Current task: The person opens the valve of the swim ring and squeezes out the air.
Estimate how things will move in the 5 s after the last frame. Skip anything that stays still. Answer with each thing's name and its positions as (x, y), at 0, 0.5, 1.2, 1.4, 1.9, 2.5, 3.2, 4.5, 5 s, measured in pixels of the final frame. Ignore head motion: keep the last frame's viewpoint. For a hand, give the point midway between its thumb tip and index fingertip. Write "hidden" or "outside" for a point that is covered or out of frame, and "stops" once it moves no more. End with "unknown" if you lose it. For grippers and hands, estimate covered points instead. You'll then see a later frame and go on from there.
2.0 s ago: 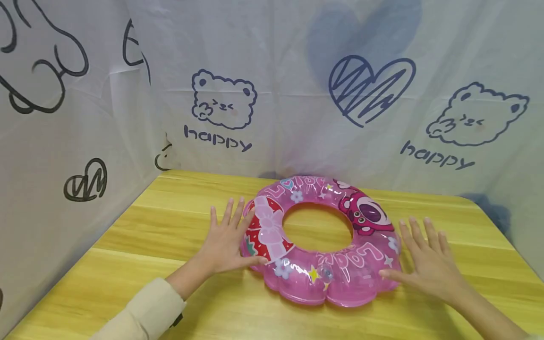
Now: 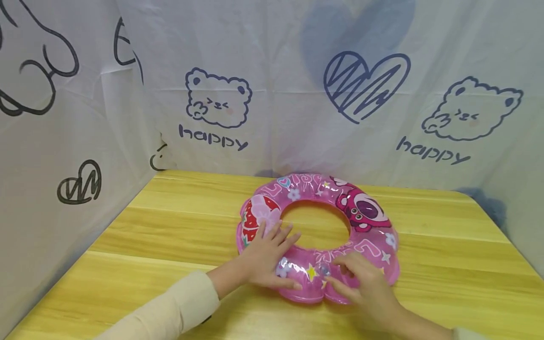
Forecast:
pink inflatable swim ring: (318, 237) (315, 238) (310, 239) (308, 240) (304, 239) (300, 236) stops
left hand: (296, 253) (296, 259) (295, 267) (296, 270) (299, 271) (306, 270) (298, 267) (294, 267) (293, 268)
right hand: (324, 268) (324, 270) (332, 263) (333, 262) (339, 253) (346, 242) (356, 236) (351, 242) (353, 241)

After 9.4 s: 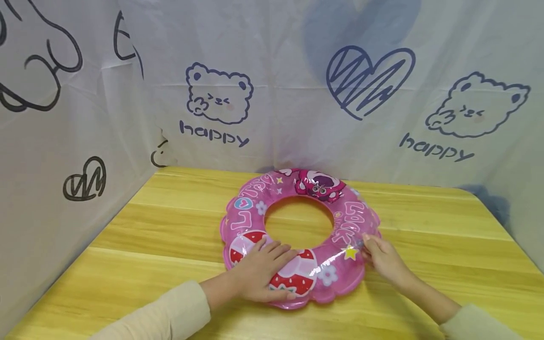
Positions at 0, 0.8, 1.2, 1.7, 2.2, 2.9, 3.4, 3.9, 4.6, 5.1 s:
right hand: (359, 239) (359, 242) (359, 245) (357, 245) (356, 245) (355, 242) (357, 243) (361, 240) (374, 234) (339, 232)

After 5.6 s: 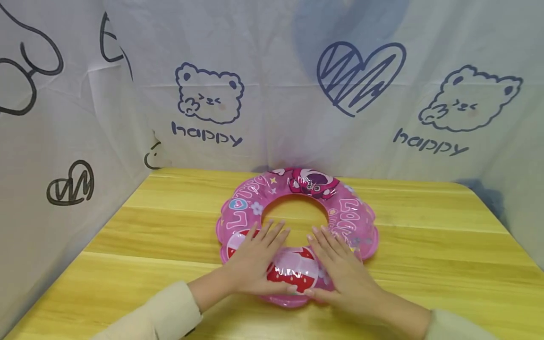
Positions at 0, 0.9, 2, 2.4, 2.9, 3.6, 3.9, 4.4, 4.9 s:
right hand: (302, 257) (291, 261) (291, 265) (290, 266) unknown

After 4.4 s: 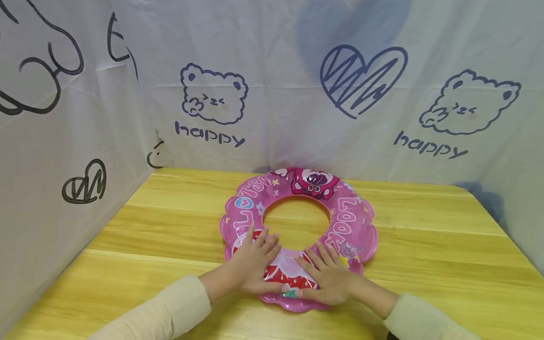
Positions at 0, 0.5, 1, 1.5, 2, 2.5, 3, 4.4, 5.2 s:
pink inflatable swim ring: (298, 235) (298, 235) (298, 235) (298, 236) (299, 236) (299, 236) (299, 236) (299, 237) (311, 237)
left hand: (283, 260) (283, 259) (283, 262) (283, 263) (284, 264) (284, 263) (283, 263) (279, 254) (271, 246)

